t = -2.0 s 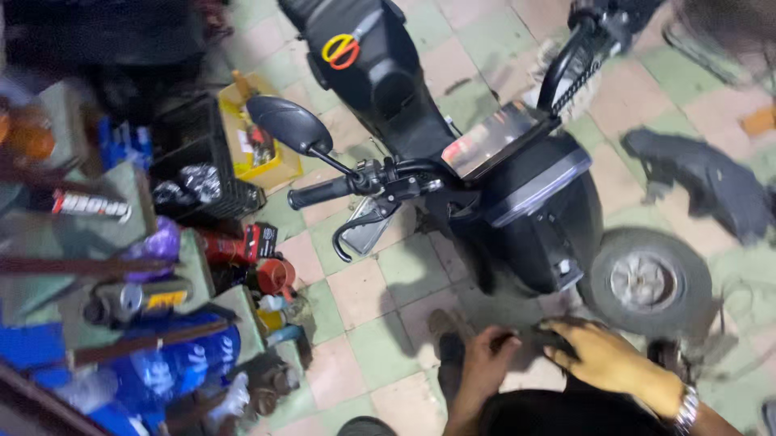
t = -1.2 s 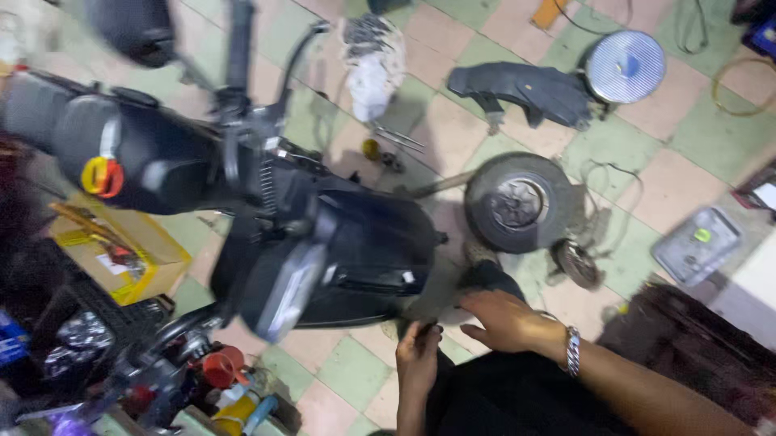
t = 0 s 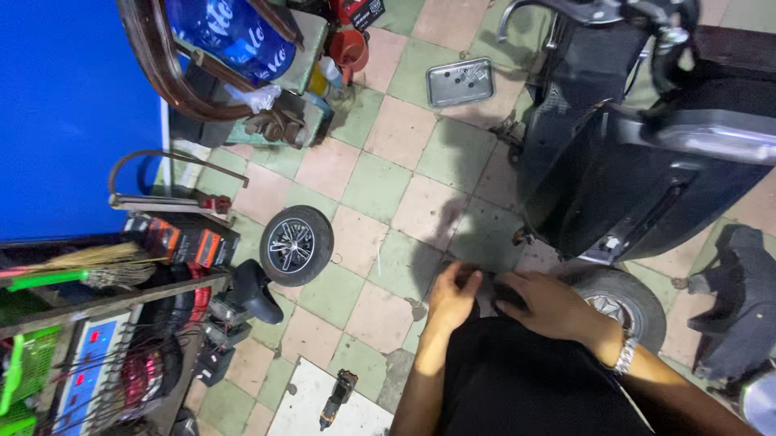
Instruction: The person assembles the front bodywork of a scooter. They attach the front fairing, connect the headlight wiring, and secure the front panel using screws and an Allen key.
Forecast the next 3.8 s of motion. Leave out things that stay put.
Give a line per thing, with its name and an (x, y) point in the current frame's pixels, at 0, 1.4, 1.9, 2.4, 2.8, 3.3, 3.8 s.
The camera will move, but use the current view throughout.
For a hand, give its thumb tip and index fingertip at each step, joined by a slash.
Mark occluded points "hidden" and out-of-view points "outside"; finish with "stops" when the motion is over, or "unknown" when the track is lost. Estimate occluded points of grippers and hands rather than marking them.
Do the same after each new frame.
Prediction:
long black LED light trim panel with cable: hidden hidden hidden (541, 159) (495, 141) (410, 160) (425, 222)
left hand: (479, 274)/(476, 267) (369, 136)/(375, 138) (478, 137)/(479, 139) (539, 147)/(539, 151) (447, 136)/(450, 135) (344, 162)/(355, 152) (400, 172)/(415, 176)
right hand: (501, 307)/(497, 276) (375, 179)/(384, 178) (435, 167)/(440, 170) (441, 196)/(450, 197) (412, 191)/(419, 195) (424, 158)/(423, 158) (415, 220)/(435, 208)

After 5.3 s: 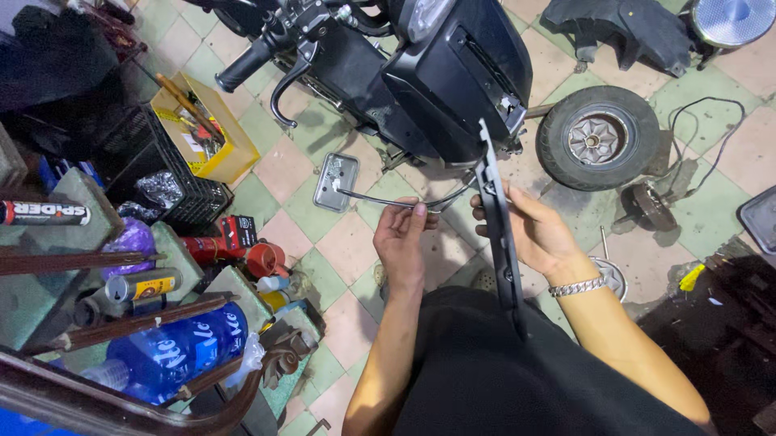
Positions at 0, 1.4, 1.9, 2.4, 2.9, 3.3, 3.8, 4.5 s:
long black LED light trim panel with cable: (501, 230) (510, 331) (545, 287) (584, 231) (637, 164) (660, 127) (659, 118) (656, 106)
left hand: (420, 208)/(416, 200) (496, 269)/(500, 266) (536, 257)/(533, 260) (505, 107)/(519, 96) (506, 122)/(505, 122) (516, 108)/(523, 110) (491, 114)/(507, 101) (491, 128)/(491, 122)
right hand: (512, 189)/(484, 184) (519, 208)/(512, 201) (527, 170)/(515, 186) (558, 120)/(548, 133) (541, 94)/(542, 110) (539, 85)/(540, 99) (533, 87)/(537, 100) (528, 80)/(536, 94)

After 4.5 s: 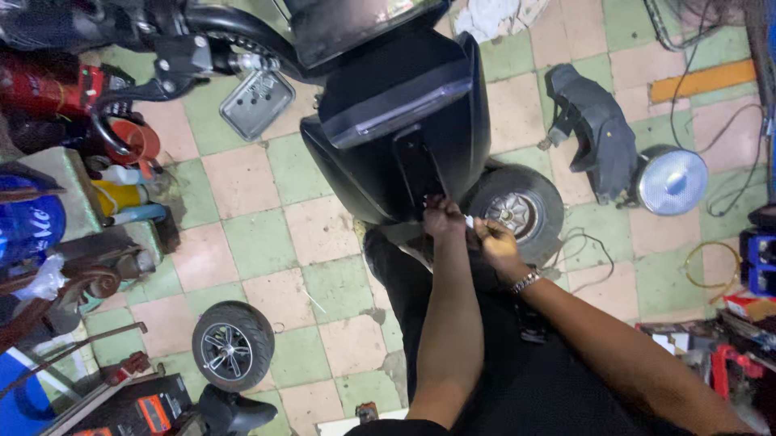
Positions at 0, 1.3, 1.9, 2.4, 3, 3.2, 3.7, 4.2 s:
long black LED light trim panel with cable: (531, 320) (531, 321) (530, 324) (501, 321) (491, 322) (489, 319) (482, 309) (475, 301)
left hand: (424, 193)/(426, 191) (425, 192)/(423, 194) (437, 199)/(431, 205) (428, 203)/(425, 206) (426, 208)/(429, 211) (426, 208)/(427, 209) (415, 203)/(429, 202) (422, 201)/(432, 204)
right hand: (468, 206)/(465, 224) (469, 211)/(468, 226) (473, 213)/(469, 229) (447, 214)/(441, 219) (441, 215)/(435, 219) (438, 216)/(433, 223) (433, 211)/(427, 213) (429, 203)/(430, 210)

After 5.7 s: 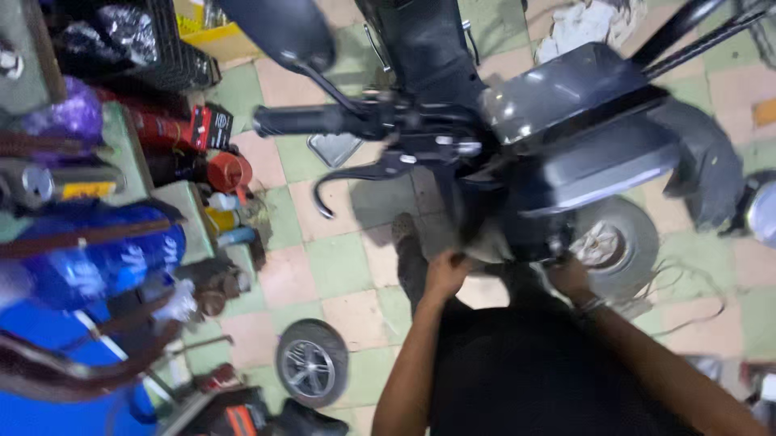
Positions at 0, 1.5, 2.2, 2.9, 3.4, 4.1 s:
long black LED light trim panel with cable: hidden hidden hidden (515, 295) (506, 315) (541, 315)
left hand: (472, 259)/(463, 250) (441, 232)/(443, 227) (501, 303)/(489, 276) (522, 307)/(511, 307) (488, 291)/(496, 307) (542, 318)/(542, 310)
right hand: (536, 256)/(555, 245) (462, 292)/(455, 299) (453, 355)/(449, 350) (488, 398)/(484, 393) (498, 342)/(518, 324) (514, 337)/(521, 311)

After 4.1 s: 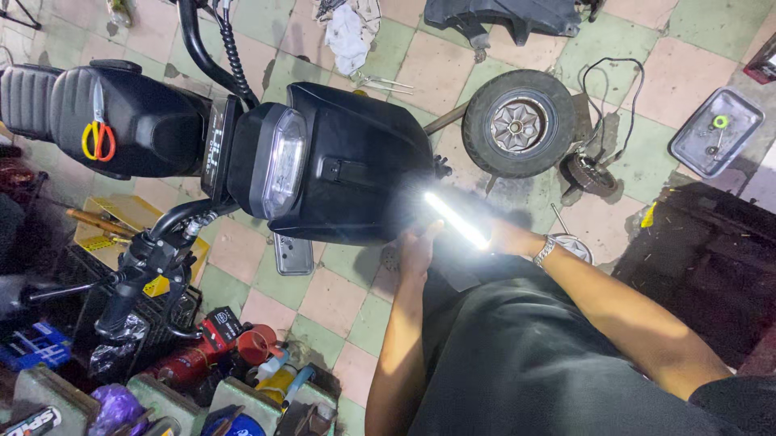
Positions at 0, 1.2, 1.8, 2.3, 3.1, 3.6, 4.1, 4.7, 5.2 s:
long black LED light trim panel with cable: (460, 218) (512, 196) (508, 193) (509, 197) (482, 167) (443, 150) (433, 145) (421, 136) (415, 142)
left hand: (442, 221)/(441, 216) (437, 218)/(438, 213) (433, 221)/(432, 215) (423, 225)/(424, 218) (430, 189)/(439, 191) (424, 173)/(435, 174) (411, 181)/(416, 179) (408, 180)/(401, 175) (411, 176)/(415, 180)
right hand: (472, 250)/(463, 227) (508, 239)/(492, 215) (507, 240)/(493, 211) (503, 243)/(488, 216) (485, 226)/(477, 204) (455, 197)/(453, 160) (448, 186)/(445, 157) (430, 178)/(426, 152) (420, 189)/(411, 164)

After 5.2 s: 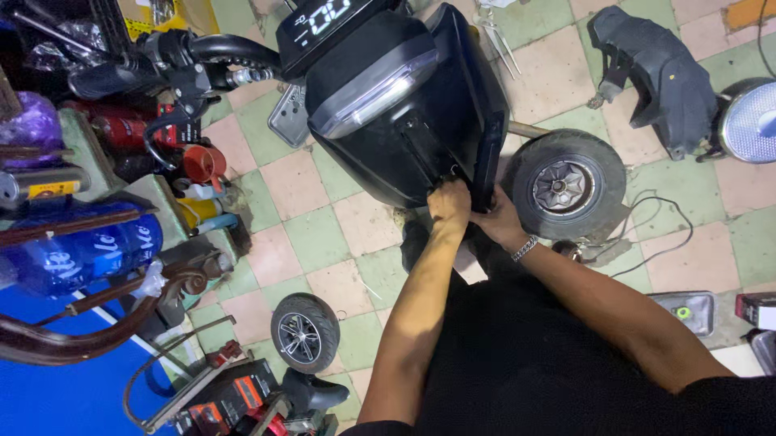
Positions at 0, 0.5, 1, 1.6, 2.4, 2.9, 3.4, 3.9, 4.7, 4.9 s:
long black LED light trim panel with cable: (487, 161) (489, 156) (483, 160) (485, 163) (498, 161) (496, 167) (495, 171) (485, 160) (438, 161) (435, 156)
left hand: (457, 181)/(456, 185) (455, 194)/(454, 191) (454, 211)/(448, 188) (442, 204)/(441, 185) (444, 195)/(445, 187) (439, 202)/(447, 189) (439, 192)/(443, 187) (451, 175)/(446, 179) (441, 189)/(441, 192) (449, 187)/(438, 187)
right hand: (457, 207)/(469, 179) (458, 200)/(476, 174) (457, 205)/(478, 180) (457, 206)/(480, 182) (461, 202)/(482, 176) (459, 207)/(477, 180) (458, 208)/(475, 180) (464, 202)/(479, 178) (447, 204)/(469, 171) (446, 196)/(465, 170)

